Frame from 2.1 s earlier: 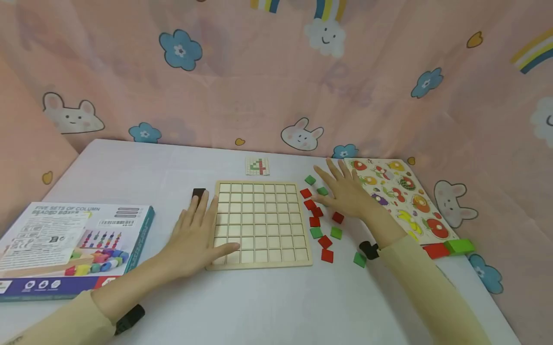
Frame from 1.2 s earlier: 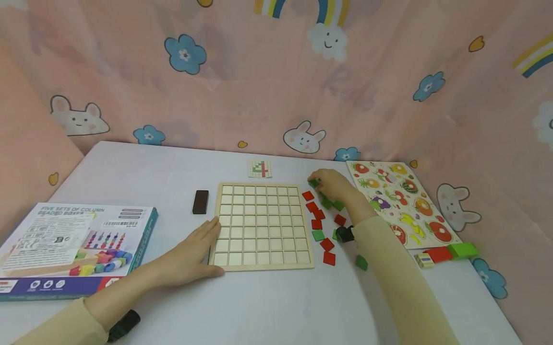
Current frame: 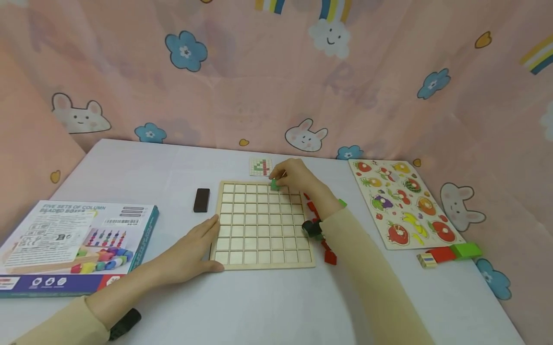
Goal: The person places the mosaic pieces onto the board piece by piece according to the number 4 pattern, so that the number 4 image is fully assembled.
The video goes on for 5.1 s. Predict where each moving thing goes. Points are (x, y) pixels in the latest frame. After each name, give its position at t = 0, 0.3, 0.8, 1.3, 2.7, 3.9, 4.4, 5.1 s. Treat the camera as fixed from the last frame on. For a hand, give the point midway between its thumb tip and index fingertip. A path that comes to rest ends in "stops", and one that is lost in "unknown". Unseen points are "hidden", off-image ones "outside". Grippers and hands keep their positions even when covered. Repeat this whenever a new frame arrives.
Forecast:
green square tile: (326, 193) (326, 193) (326, 193) (326, 193) (319, 183) (262, 198) stops
right hand: (274, 182) (273, 187) (278, 184) (313, 183) (321, 181) (262, 196) (293, 185) (329, 203)

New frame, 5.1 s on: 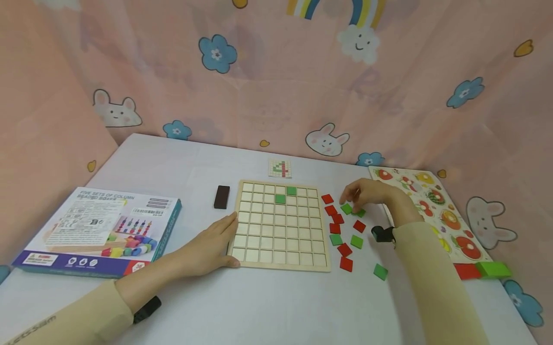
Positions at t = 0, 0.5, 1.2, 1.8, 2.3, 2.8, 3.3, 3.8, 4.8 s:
light green square tile: (347, 209) (348, 208) (316, 189) (271, 204) (269, 208) stops
light green square tile: (359, 213) (359, 213) (359, 213) (359, 213) (359, 213) (359, 213) (359, 213) (360, 211) (287, 203)
right hand: (347, 208) (348, 209) (318, 188) (271, 202) (269, 206) (315, 194) (362, 210) (362, 213) (287, 205)

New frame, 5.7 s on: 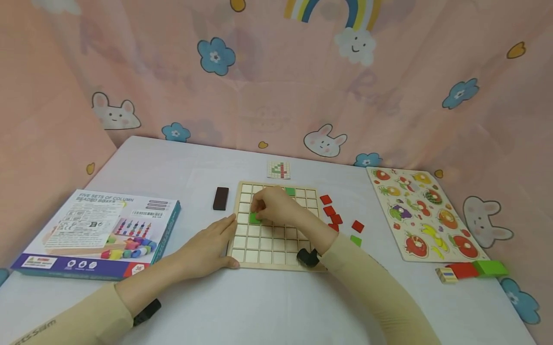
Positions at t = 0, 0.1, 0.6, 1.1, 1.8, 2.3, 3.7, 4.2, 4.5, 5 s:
green square tile: (335, 240) (335, 240) (335, 240) (335, 240) (337, 238) (328, 234) (254, 230) stops
right hand: (256, 217) (256, 218) (295, 207) (341, 234) (337, 241) (331, 234) (255, 229) (294, 218) (340, 232) (356, 242)

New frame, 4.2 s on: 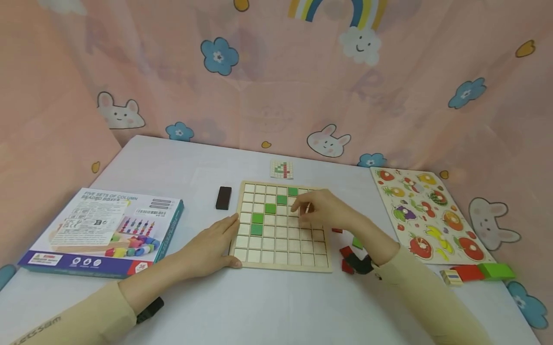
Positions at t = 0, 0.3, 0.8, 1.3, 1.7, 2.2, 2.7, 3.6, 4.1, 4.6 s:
light green square tile: (357, 242) (357, 242) (357, 242) (355, 237) (307, 224) (270, 228) stops
right hand: (297, 218) (343, 232) (359, 243) (358, 237) (309, 225) (272, 225) (271, 227) (335, 244) (380, 272) (378, 265)

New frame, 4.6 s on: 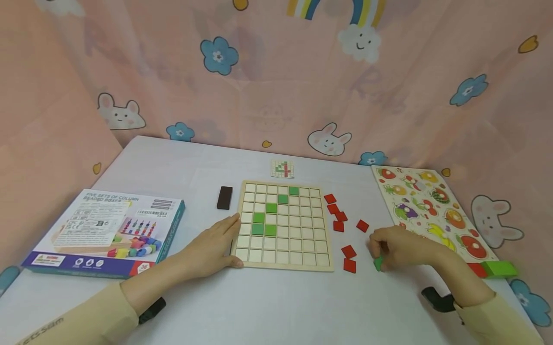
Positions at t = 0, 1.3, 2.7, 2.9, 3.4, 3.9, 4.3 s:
green square tile: (379, 263) (285, 227) (283, 231) stops
red square tile: (330, 198) (330, 198) (330, 198) (330, 198) (332, 197) (318, 192) (300, 197)
right hand: (379, 264) (285, 225) (332, 196) (332, 197) (335, 198) (321, 189) (301, 194)

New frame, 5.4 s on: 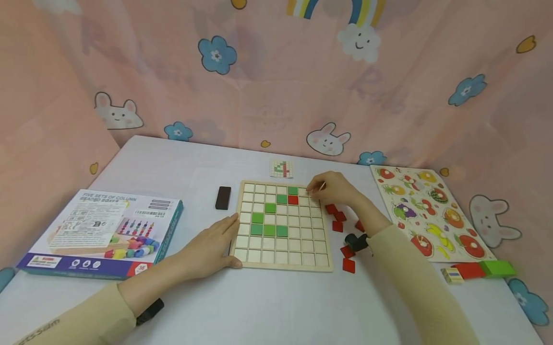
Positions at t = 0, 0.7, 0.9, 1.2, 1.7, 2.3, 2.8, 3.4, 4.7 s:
red square tile: (331, 209) (330, 208) (330, 204) (331, 203) (299, 204) (293, 210) stops
right hand: (311, 195) (330, 207) (329, 206) (331, 199) (302, 201) (293, 208) (301, 204) (340, 212) (341, 209)

